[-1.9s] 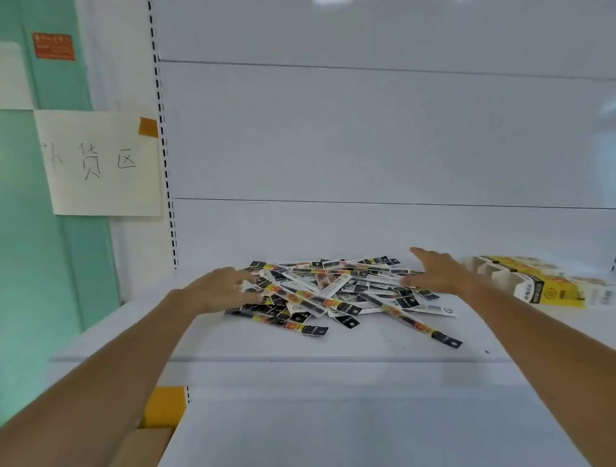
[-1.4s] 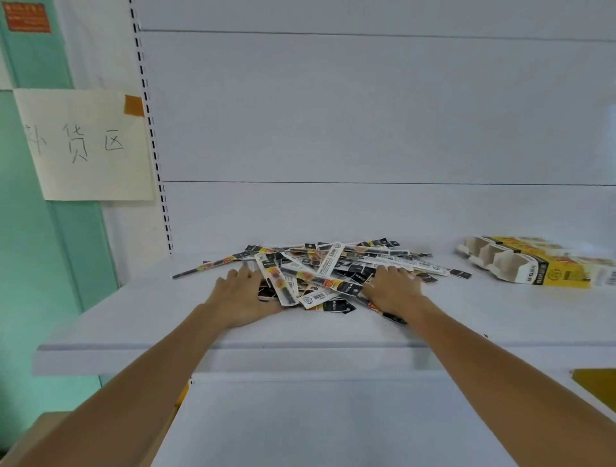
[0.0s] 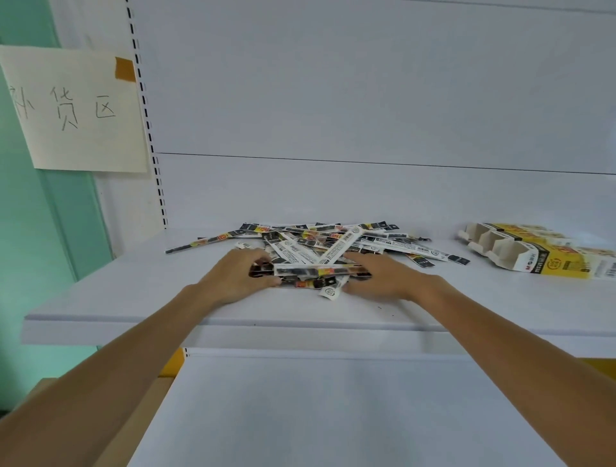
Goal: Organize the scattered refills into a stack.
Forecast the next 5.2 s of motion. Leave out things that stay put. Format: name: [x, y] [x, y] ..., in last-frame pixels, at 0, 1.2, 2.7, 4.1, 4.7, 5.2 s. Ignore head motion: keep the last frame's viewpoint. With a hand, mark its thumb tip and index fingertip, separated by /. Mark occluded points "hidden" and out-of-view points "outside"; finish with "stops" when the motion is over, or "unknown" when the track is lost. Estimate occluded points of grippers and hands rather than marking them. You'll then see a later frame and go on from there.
pile of packaged pen refills: [313, 257] [325, 258] [313, 258] [289, 255] [282, 253] [312, 255]
left hand: [282, 278]/[274, 258] [320, 290]/[319, 253] [303, 251]/[311, 226] [248, 282]/[245, 248] [236, 287]/[245, 280] [295, 284]/[297, 261]
right hand: [338, 284]/[339, 252] [334, 271]/[367, 270] [318, 215]/[330, 213] [298, 284]/[318, 246] [305, 258]/[318, 252] [328, 262]/[338, 241]

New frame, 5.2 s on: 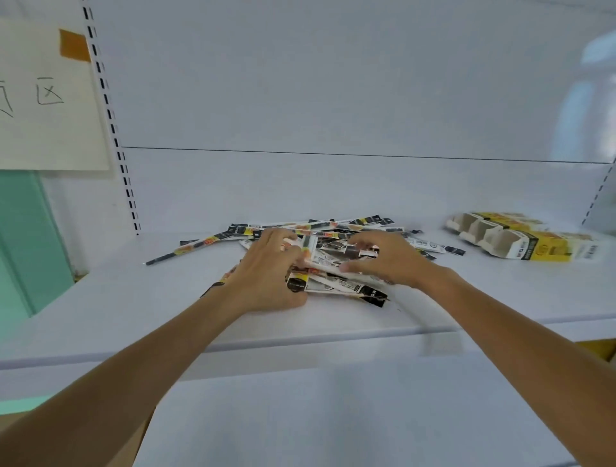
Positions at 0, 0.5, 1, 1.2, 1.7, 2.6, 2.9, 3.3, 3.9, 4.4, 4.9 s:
pile of packaged pen refills: [322, 258] [333, 257] [321, 256] [323, 255] [315, 253] [313, 256] [313, 256] [310, 256] [297, 257] [292, 253] [300, 250]
left hand: [306, 291]/[305, 265] [341, 292]/[324, 252] [340, 286]/[304, 250] [340, 286]/[314, 238] [334, 277]/[315, 247] [304, 284]/[287, 266] [321, 285]/[298, 261] [328, 289]/[296, 255] [271, 280]/[249, 250] [302, 284]/[258, 244] [256, 266]/[235, 251]
right hand: [339, 265]/[345, 240] [357, 249]/[359, 251] [329, 253]/[324, 243] [325, 233]/[330, 232] [313, 232]/[346, 244] [355, 250]/[342, 235] [348, 255]/[324, 235] [318, 278]/[315, 240] [316, 282]/[312, 238] [297, 279]/[311, 253] [329, 272]/[327, 258]

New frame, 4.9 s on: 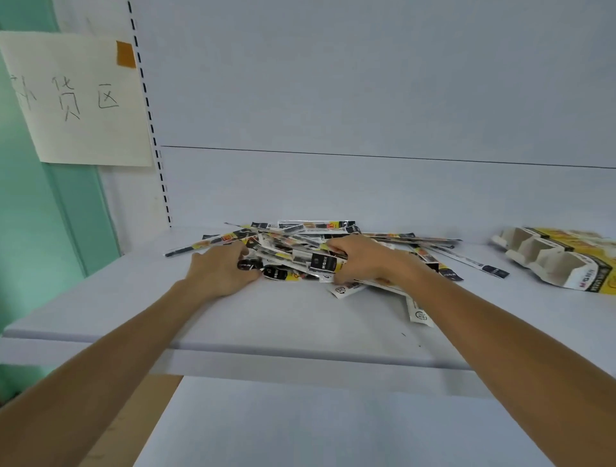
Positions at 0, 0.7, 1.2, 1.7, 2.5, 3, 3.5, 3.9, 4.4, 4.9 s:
pile of packaged pen refills: [308, 255] [306, 266] [305, 264] [330, 266] [345, 269] [333, 270] [324, 266] [343, 267] [341, 267] [317, 272]
left hand: [262, 267]/[246, 250] [247, 265]/[268, 257] [242, 205]/[255, 212] [308, 278]/[297, 238] [347, 288]/[343, 237] [327, 293]/[327, 253] [326, 293]/[296, 238] [355, 293]/[337, 247] [354, 272]/[319, 233] [251, 241]/[232, 265]
right hand: [335, 282]/[334, 266] [295, 302]/[298, 247] [304, 293]/[310, 250] [340, 220]/[349, 234] [396, 261]/[404, 258] [391, 216]/[391, 216] [332, 264]/[334, 228] [384, 299]/[387, 263] [385, 276]/[401, 241] [324, 287]/[360, 246]

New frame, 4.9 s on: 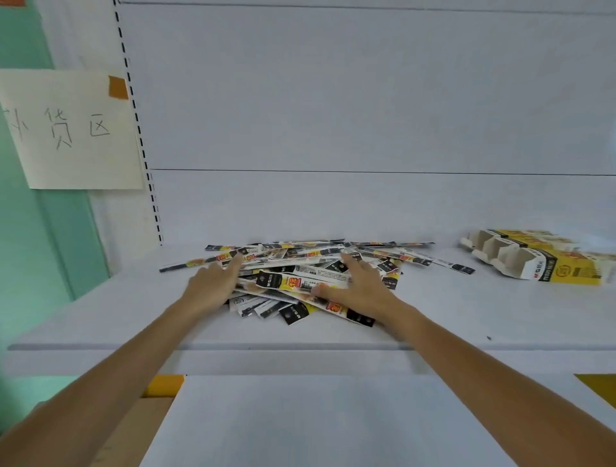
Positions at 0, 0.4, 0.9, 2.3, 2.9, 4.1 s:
pile of packaged pen refills: [303, 276] [311, 278] [305, 270] [319, 271] [311, 271] [303, 279]
left hand: [242, 251]/[225, 275] [319, 311]/[288, 239] [315, 315]/[297, 271] [313, 279]/[310, 255] [283, 274]/[278, 243] [286, 309]/[267, 257]
right hand: [310, 288]/[341, 251] [322, 285]/[336, 238] [311, 300]/[305, 250] [378, 244]/[376, 263] [351, 257]/[369, 254] [352, 253]/[361, 266]

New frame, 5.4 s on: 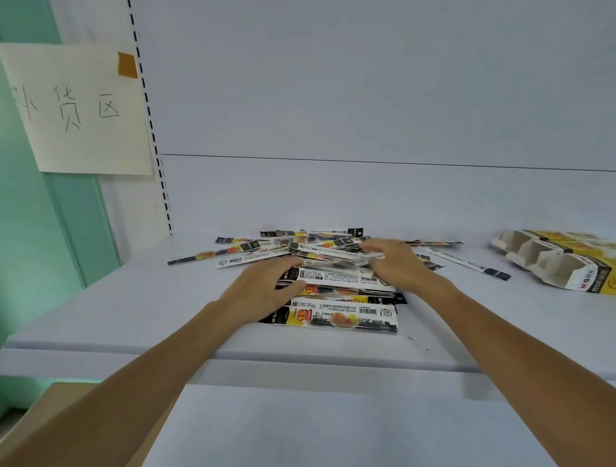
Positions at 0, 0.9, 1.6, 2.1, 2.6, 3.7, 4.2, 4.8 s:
pile of packaged pen refills: [327, 278] [319, 281] [299, 282] [310, 284] [316, 276] [309, 282] stops
black and yellow refill packet: [209, 254] [209, 254] [209, 254] [209, 254] [209, 254] [223, 251] [243, 250] [266, 215]
left hand: [306, 279]/[304, 256] [294, 243]/[285, 251] [263, 233]/[275, 242] [272, 237]/[277, 248] [291, 324]/[275, 248] [216, 251]/[210, 242] [240, 252]/[240, 253] [253, 223]/[250, 233]
right hand: [368, 255]/[356, 243] [328, 275]/[333, 254] [328, 251]/[335, 274] [397, 265]/[405, 267] [395, 234]/[384, 224] [414, 256]/[425, 254] [388, 252]/[394, 246] [377, 256]/[381, 254]

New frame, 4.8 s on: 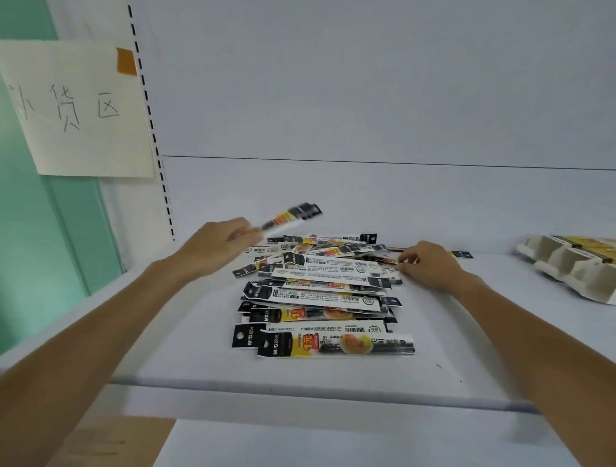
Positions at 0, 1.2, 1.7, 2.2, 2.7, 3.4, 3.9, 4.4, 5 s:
pile of packaged pen refills: [322, 293] [314, 292] [314, 292] [312, 294] [317, 297] [322, 297] [328, 270] [329, 270] [335, 268]
black and yellow refill packet: [452, 254] [452, 254] [490, 255] [464, 256] [420, 209] hidden hidden hidden hidden
left hand: [260, 232]/[256, 242] [254, 234]/[256, 239] [266, 232]/[272, 234] [249, 245]/[259, 247] [245, 256]/[244, 259] [279, 241]/[277, 237] [324, 303]/[307, 265] [322, 293]/[309, 241] [334, 292]/[322, 217]
right hand: [393, 265]/[397, 262] [325, 271]/[327, 264] [434, 256]/[448, 260] [419, 257]/[420, 259] [421, 204]/[426, 205] [310, 255]/[316, 246] [301, 240]/[312, 237] [336, 201]/[327, 218] [382, 249]/[372, 245]

